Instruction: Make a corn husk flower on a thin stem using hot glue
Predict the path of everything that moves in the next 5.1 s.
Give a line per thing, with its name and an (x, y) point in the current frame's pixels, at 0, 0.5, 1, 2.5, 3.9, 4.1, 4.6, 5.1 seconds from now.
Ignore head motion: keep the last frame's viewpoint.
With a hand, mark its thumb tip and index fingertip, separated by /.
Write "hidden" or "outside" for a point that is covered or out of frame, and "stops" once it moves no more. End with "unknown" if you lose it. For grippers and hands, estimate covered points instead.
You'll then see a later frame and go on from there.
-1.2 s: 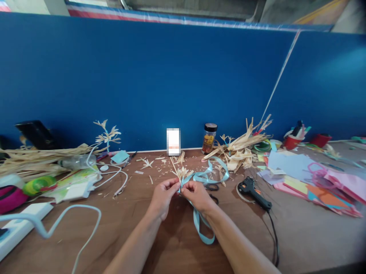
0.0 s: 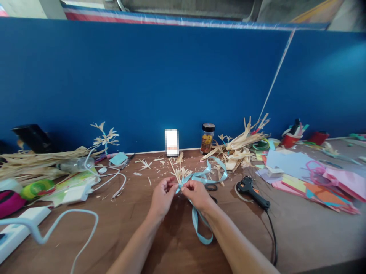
corn husk flower on thin stem: (180, 177) (180, 176) (181, 177) (183, 174) (183, 172) (183, 172) (186, 171) (183, 176)
light blue ribbon: (194, 213) (196, 215) (196, 216) (195, 212) (193, 206) (192, 206) (191, 205) (190, 210)
left hand: (179, 184)/(177, 179) (177, 187)/(182, 182) (177, 187)/(180, 185) (182, 190)/(185, 190) (183, 189)/(182, 192) (182, 188)/(183, 190) (180, 184)/(182, 183) (181, 185)/(182, 186)

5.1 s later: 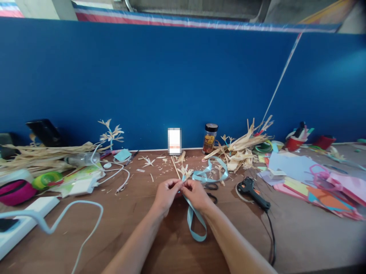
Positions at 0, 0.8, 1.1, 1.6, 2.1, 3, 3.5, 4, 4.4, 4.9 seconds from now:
corn husk flower on thin stem: (185, 174) (189, 173) (189, 174) (189, 173) (187, 166) (186, 167) (188, 166) (187, 167) (184, 168) (183, 168)
light blue ribbon: (191, 206) (192, 207) (191, 208) (191, 204) (192, 198) (189, 199) (188, 196) (188, 196) (188, 197) (189, 203)
left hand: (183, 182)/(184, 183) (180, 190)/(184, 190) (179, 189)/(181, 191) (182, 185)/(184, 188) (185, 182)/(184, 186) (183, 183)/(183, 183) (179, 182)/(179, 183) (179, 180)/(180, 181) (183, 184)/(181, 180) (183, 184)/(183, 183)
right hand: (180, 186)/(182, 191) (182, 185)/(183, 190) (182, 186)/(184, 191) (181, 185)/(182, 182) (184, 181)/(184, 182) (184, 180)/(184, 183) (185, 179)/(185, 181) (184, 181)/(184, 184) (183, 183)/(183, 185) (184, 184)/(182, 187)

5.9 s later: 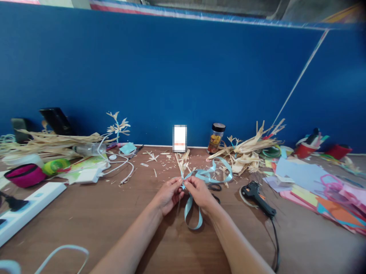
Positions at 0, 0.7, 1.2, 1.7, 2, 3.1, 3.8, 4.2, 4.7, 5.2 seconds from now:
light blue ribbon: (190, 201) (185, 197) (185, 197) (185, 201) (184, 192) (182, 201) (183, 196) stops

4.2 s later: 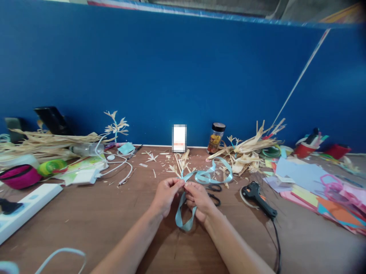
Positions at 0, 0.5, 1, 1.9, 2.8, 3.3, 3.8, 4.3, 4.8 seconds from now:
corn husk flower on thin stem: (179, 169) (182, 168) (181, 170) (174, 173) (163, 166) (169, 168) (165, 179) (168, 182) (169, 188)
light blue ribbon: (183, 198) (182, 199) (183, 198) (182, 196) (183, 177) (183, 185) (199, 187) stops
left hand: (184, 181)/(183, 186) (185, 182)/(186, 186) (184, 181)/(184, 186) (180, 181)/(178, 184) (169, 173)/(166, 176) (175, 178)/(173, 182) (172, 197)/(171, 197) (174, 200)/(173, 203) (174, 202)/(174, 205)
right hand: (184, 183)/(188, 189) (184, 184)/(187, 189) (183, 184)/(185, 190) (183, 186)/(184, 191) (198, 175)/(197, 179) (195, 184)/(190, 181) (173, 209)/(174, 204) (175, 207)/(177, 210) (174, 209)/(174, 214)

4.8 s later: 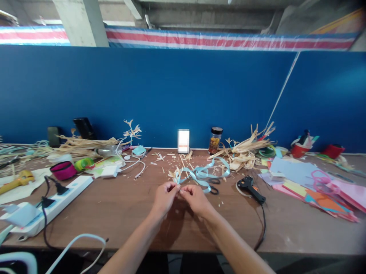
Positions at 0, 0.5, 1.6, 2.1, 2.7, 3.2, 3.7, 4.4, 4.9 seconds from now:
corn husk flower on thin stem: (176, 176) (177, 177) (186, 163) (184, 161) (183, 163) stops
light blue ribbon: (199, 175) (199, 175) (202, 170) stops
left hand: (180, 186)/(180, 189) (182, 186)/(181, 190) (185, 174)/(189, 174) (186, 174)/(187, 175) (184, 177)/(184, 178) (184, 174)/(183, 178) (181, 175)/(182, 178) (184, 179)/(183, 183) (184, 177)/(183, 180)
right hand: (180, 191)/(180, 195) (180, 191)/(181, 197) (183, 178)/(188, 181) (184, 176)/(188, 179) (184, 178)/(188, 182) (184, 177)/(187, 181) (188, 174)/(187, 173) (187, 172)/(187, 173) (189, 171)/(189, 172)

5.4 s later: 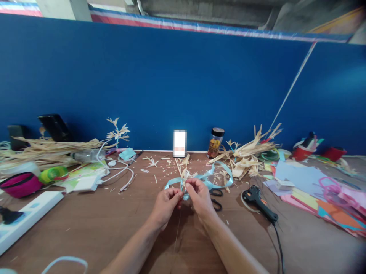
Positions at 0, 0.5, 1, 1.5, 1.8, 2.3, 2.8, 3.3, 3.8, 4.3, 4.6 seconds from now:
left hand: (184, 192)/(182, 198) (186, 194)/(184, 201) (187, 194)/(184, 201) (184, 193)/(182, 198) (182, 190)/(181, 197) (181, 190)/(182, 194) (181, 190)/(181, 191) (182, 191)/(182, 192) stops
right hand: (188, 184)/(187, 183) (186, 187)/(187, 192) (186, 186)/(187, 187) (187, 185)/(185, 186) (186, 185)/(184, 184) (180, 192)/(180, 190) (182, 191)/(182, 192) (181, 191)/(183, 193) (181, 192)/(181, 193) (181, 194)/(181, 193) (185, 189)/(182, 188)

